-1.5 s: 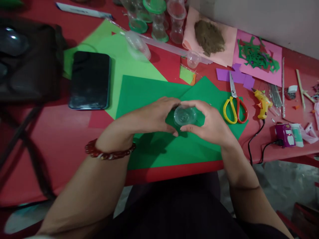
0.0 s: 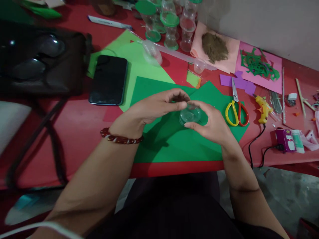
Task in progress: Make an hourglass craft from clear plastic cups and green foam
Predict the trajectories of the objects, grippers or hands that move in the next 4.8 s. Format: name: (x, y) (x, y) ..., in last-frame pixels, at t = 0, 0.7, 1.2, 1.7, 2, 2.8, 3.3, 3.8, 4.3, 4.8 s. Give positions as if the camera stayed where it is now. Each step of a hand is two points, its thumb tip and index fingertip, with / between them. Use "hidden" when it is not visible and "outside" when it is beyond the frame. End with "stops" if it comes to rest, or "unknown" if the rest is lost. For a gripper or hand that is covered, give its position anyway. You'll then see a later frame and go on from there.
clear plastic cup hourglass: (190, 115) (196, 96) (195, 104) (194, 106) (191, 102) (195, 105) (195, 105) (195, 105) (196, 107) (190, 100)
green foam circle: (183, 99) (184, 92) (190, 94) (189, 95) (188, 93) (190, 96) (190, 97) (192, 98) (191, 98) (188, 92)
left hand: (192, 103)/(188, 103) (190, 93)/(193, 81) (191, 96)/(196, 82) (192, 97)/(198, 82) (186, 92)/(194, 81) (195, 96)/(199, 84) (192, 95)/(197, 85) (193, 96)/(199, 87) (194, 97)/(198, 88) (183, 89)/(190, 83)
right hand: (180, 126)/(184, 104) (194, 108)/(208, 86) (190, 108)/(200, 90) (195, 106)/(197, 96) (199, 105)/(201, 94) (198, 106)/(199, 96) (199, 106)/(200, 95) (199, 107)/(201, 95) (198, 109)/(201, 94) (201, 105)/(201, 85)

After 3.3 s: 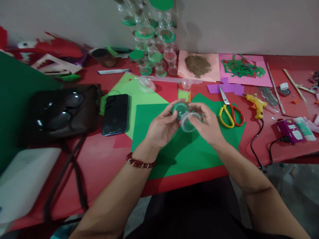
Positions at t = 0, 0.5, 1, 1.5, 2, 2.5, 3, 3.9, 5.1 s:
clear plastic cup hourglass: (185, 117) (186, 117) (186, 118) (180, 114) (179, 114) (181, 110) (179, 113) stops
green foam circle: (180, 111) (181, 111) (181, 112) (177, 108) (179, 107) (180, 100) (179, 102) stops
left hand: (180, 110)/(184, 100) (182, 110)/(186, 101) (182, 111)/(185, 102) (174, 106)/(178, 99) (176, 104)/(177, 105) (176, 127)/(176, 91) (175, 134)/(176, 94) (174, 136)/(174, 96) (173, 137)/(174, 97)
right hand: (189, 117)/(188, 107) (189, 118)/(189, 107) (189, 119)/(189, 107) (187, 117)/(186, 100) (180, 121)/(182, 102) (183, 126)/(189, 93) (182, 136)/(184, 97) (182, 137)/(184, 99) (183, 137)/(184, 100)

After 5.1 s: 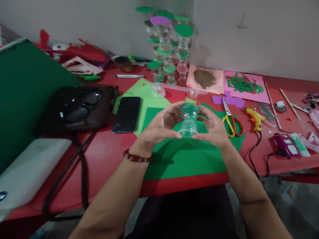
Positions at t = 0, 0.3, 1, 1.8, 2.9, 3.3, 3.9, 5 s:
clear plastic cup hourglass: (189, 119) (189, 120) (191, 114) (193, 111) (189, 113) (185, 118) (194, 125) (196, 120)
green foam circle: (190, 110) (190, 110) (198, 105) (202, 116) (199, 117) (187, 120) (188, 124) (193, 114)
left hand: (182, 139)/(186, 104) (182, 138)/(187, 105) (188, 116)/(191, 112) (191, 120)/(182, 106) (193, 121)/(178, 100) (191, 122)/(190, 111) (187, 124)/(194, 117) (198, 134)/(195, 105)
right hand: (190, 140)/(193, 108) (190, 139)/(192, 108) (188, 126)/(198, 108) (194, 121)/(199, 106) (196, 121)/(196, 107) (197, 121)/(192, 107) (189, 125)/(191, 113) (193, 120)/(196, 108)

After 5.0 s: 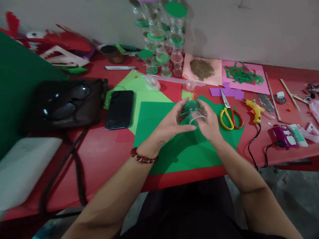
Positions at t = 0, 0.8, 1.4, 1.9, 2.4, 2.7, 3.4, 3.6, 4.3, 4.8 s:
clear plastic cup hourglass: (194, 114) (193, 112) (194, 113) (194, 113) (196, 113) (186, 107) (192, 111) (193, 113) (191, 113) (194, 116)
green foam circle: (190, 108) (190, 107) (190, 108) (189, 107) (190, 109) (184, 114) (191, 120) (192, 122) (182, 113) (184, 115)
right hand: (190, 114)/(194, 101) (189, 114)/(193, 100) (190, 114)/(193, 101) (188, 114)/(192, 101) (190, 111)/(191, 104) (196, 105)/(189, 103) (196, 109)/(195, 99) (197, 107)/(197, 96) (195, 109)/(194, 101) (188, 117)/(191, 105)

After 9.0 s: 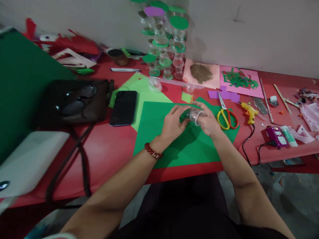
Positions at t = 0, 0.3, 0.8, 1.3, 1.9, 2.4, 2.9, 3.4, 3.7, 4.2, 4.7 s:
clear plastic cup hourglass: (193, 116) (192, 116) (192, 116) (193, 116) (192, 111) (186, 121) (187, 123) (187, 123) (188, 123) (188, 122) (186, 115)
green foam circle: (185, 115) (184, 115) (183, 115) (184, 115) (187, 106) (179, 116) (181, 117) (181, 117) (182, 118) (181, 118) (177, 113)
left hand: (187, 117)/(190, 108) (186, 117)/(190, 108) (185, 118)/(190, 108) (188, 118)/(191, 107) (193, 120)/(190, 103) (183, 101)/(187, 112) (187, 105)/(187, 112) (187, 105)/(188, 111) (187, 105)/(188, 111) (185, 105)/(188, 111) (177, 100)/(186, 102)
right hand: (188, 114)/(191, 104) (187, 114)/(191, 104) (186, 115)/(191, 105) (187, 115)/(191, 105) (191, 112)/(192, 100) (182, 122)/(177, 107) (181, 123)/(177, 108) (180, 124)/(176, 110) (180, 124)/(176, 111) (181, 123)/(178, 109) (185, 117)/(187, 115)

